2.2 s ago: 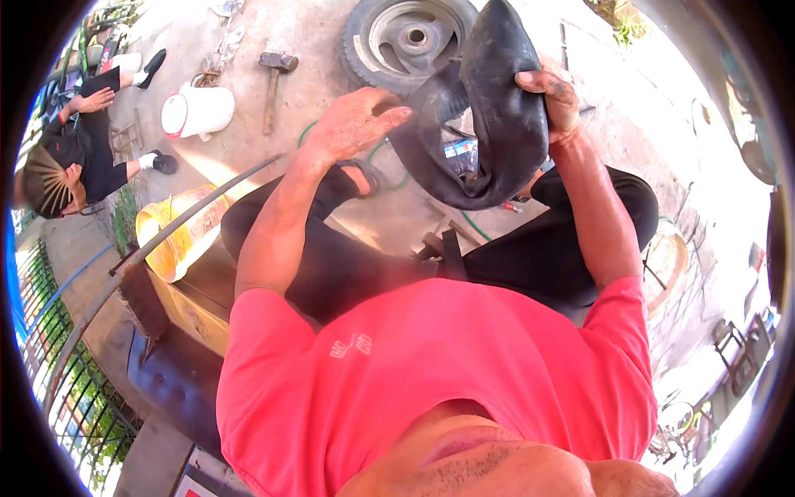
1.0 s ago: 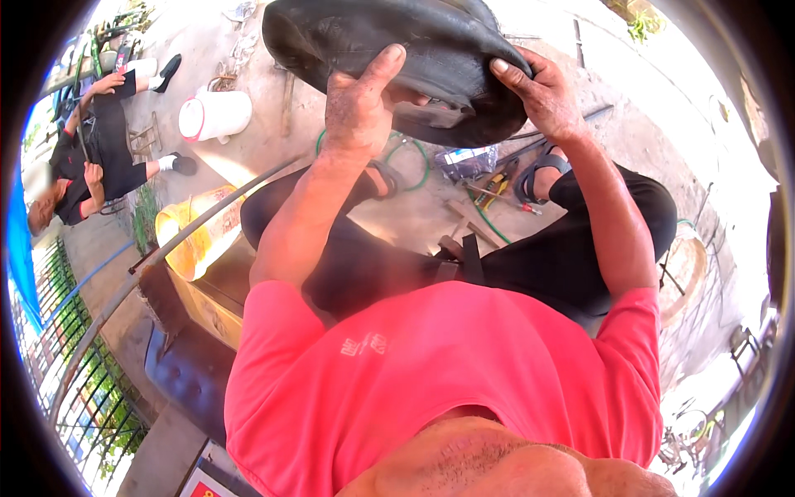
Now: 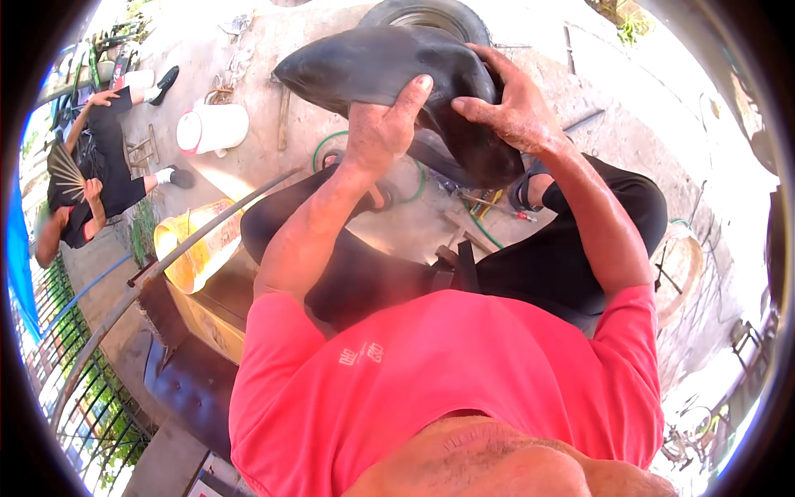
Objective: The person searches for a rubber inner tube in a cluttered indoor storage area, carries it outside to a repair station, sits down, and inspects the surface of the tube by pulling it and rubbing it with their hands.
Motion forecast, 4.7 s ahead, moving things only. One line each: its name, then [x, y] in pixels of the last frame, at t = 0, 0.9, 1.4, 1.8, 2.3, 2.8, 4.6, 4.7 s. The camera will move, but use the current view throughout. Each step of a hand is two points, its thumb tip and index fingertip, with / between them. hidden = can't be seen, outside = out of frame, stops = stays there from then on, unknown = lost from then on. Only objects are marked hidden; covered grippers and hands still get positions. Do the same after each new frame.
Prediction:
black rubber inner tube: [404, 81] [394, 85] [396, 85] [408, 96] [432, 114] [440, 116] [413, 80] [414, 80]
left hand: [428, 82]/[430, 68] [435, 101]/[431, 86] [430, 99]/[431, 84] [457, 124]/[454, 105] [476, 152]/[473, 141] [477, 155]/[478, 142] [429, 96]/[423, 76] [424, 92]/[418, 74]
right hand: [459, 99]/[465, 52] [472, 66]/[460, 74] [479, 66]/[465, 72] [446, 95]/[463, 56] [475, 53]/[463, 81] [472, 59]/[457, 77] [471, 84]/[459, 86] [472, 94]/[460, 90]

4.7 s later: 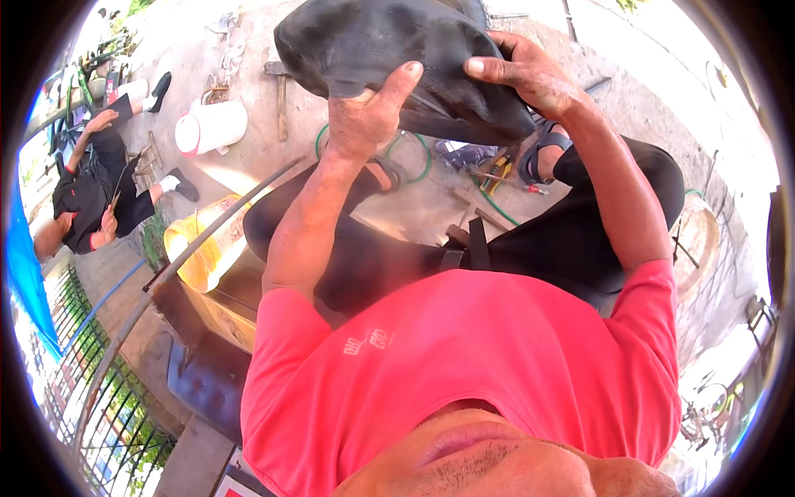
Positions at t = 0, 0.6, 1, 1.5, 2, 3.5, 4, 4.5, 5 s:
black rubber inner tube: [404, 56] [395, 54] [399, 55] [381, 53] [379, 56] [383, 51] [373, 51] [377, 54] [396, 52]
left hand: [416, 67]/[407, 49] [407, 72]/[400, 46] [387, 46]/[377, 23] [362, 50]/[356, 14] [379, 44]/[369, 19] [375, 48]/[370, 19] [369, 37]/[360, 17] [358, 44]/[357, 28] [345, 30]/[359, 24]
right hand: [467, 65]/[456, 62] [472, 46]/[457, 62] [464, 91]/[448, 61] [468, 52]/[452, 59] [460, 80]/[454, 56] [468, 41]/[457, 46] [472, 85]/[456, 51] [470, 42]/[460, 53] [476, 32]/[467, 52]

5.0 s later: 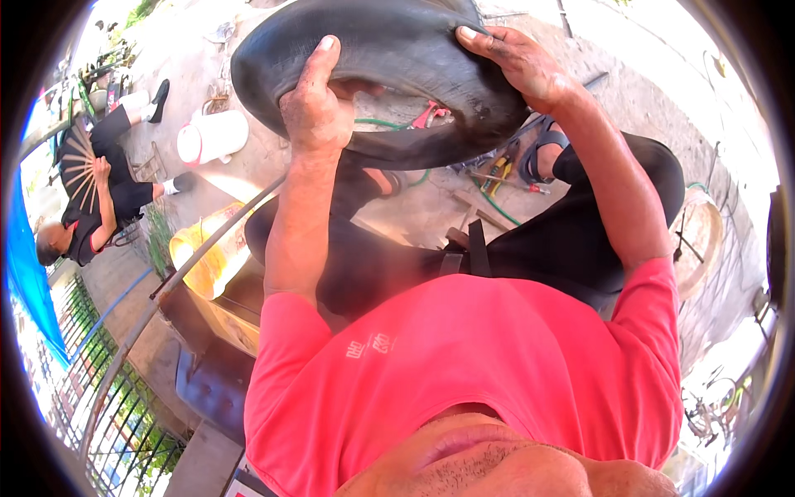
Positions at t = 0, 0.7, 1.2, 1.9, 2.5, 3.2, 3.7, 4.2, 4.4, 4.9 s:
black rubber inner tube: [383, 60] [388, 63] [379, 73] [381, 65] [395, 63] [395, 70] [359, 58] [384, 66] [369, 60] [386, 61]
left hand: [330, 42]/[344, 34] [397, 61]/[386, 38] [361, 45]/[358, 34] [342, 40]/[349, 28] [421, 75]/[413, 57] [419, 74]/[409, 46] [318, 36]/[315, 29] [370, 68]/[354, 32] [343, 39]/[341, 12] [326, 50]/[338, 30]
right hand: [462, 34]/[455, 55] [448, 38]/[443, 63] [458, 98]/[444, 65] [464, 51]/[456, 69] [460, 56]/[451, 65] [440, 65]/[444, 54] [450, 59]/[444, 66] [455, 43]/[446, 55] [466, 49]/[457, 58] [472, 24]/[475, 57]

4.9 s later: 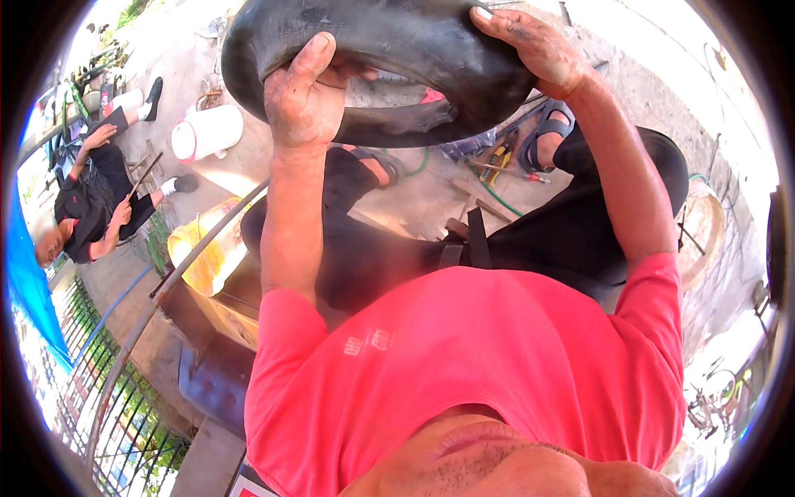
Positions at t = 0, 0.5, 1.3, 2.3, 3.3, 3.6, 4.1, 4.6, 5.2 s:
black rubber inner tube: [379, 50] [387, 54] [448, 94] [400, 102] [444, 113] [419, 94] [408, 77] [450, 94] [377, 71]
left hand: [316, 41]/[328, 19] [328, 34]/[342, 21] [390, 119]/[376, 82] [348, 109]/[333, 93] [405, 113]/[403, 90] [402, 82]/[382, 66] [348, 50]/[338, 33] [448, 116]/[445, 87] [329, 59]/[316, 44]
right hand: [469, 10]/[472, 44] [465, 44]/[452, 60] [540, 24]/[505, 20] [503, 51]/[469, 45] [482, 58]/[470, 61] [449, 73]/[425, 70] [448, 50]/[431, 58] [444, 40]/[427, 51] [431, 92]/[421, 77]

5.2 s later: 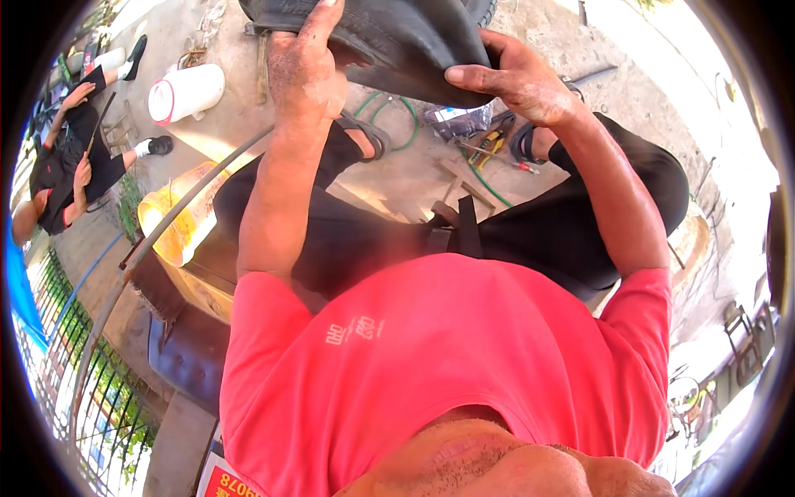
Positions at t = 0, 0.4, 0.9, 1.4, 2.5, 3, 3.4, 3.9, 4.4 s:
black rubber inner tube: [391, 37] [418, 49] [465, 63] [480, 98] [426, 53] [425, 64] [462, 35] [413, 79] [344, 68]
left hand: [339, 16]/outside outside [433, 56]/[424, 5] [481, 87]/[474, 53] outside [406, 8]/outside [450, 66]/[452, 6] [350, 14]/[367, 1] [221, 36]/[250, 2]
right hand: [450, 69]/[437, 52] [475, 18]/[453, 30] outside/[457, 13] outside [469, 21]/[449, 33] [450, 58]/[437, 62] [465, 24]/[454, 50] [507, 19]/outside [496, 11]/outside

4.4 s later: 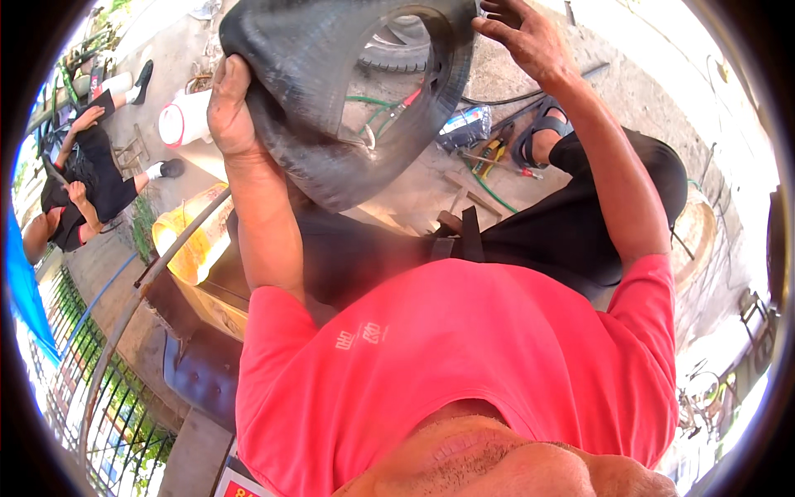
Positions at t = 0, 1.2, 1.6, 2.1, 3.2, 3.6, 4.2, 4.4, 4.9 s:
black rubber inner tube: [342, 87] [349, 59] [373, 47] [387, 50] [414, 55] [449, 89] [383, 87] [364, 89] [366, 80]
left hand: [226, 62]/[251, 30] [171, 102]/[182, 61] [198, 81]/[210, 51] [251, 70]/[246, 45] [361, 68]/[333, 24] [434, 70]/[428, 44] [223, 26]/outside [188, 48]/[236, 4] [179, 65]/[223, 29]
right hand: [480, 21]/outside [512, 4]/[498, 3] [525, 5]/outside [515, 10]/outside [483, 23]/[475, 31] [466, 73]/[462, 64] [491, 51]/[484, 9] [475, 46]/[466, 23] [493, 7]/[480, 3]

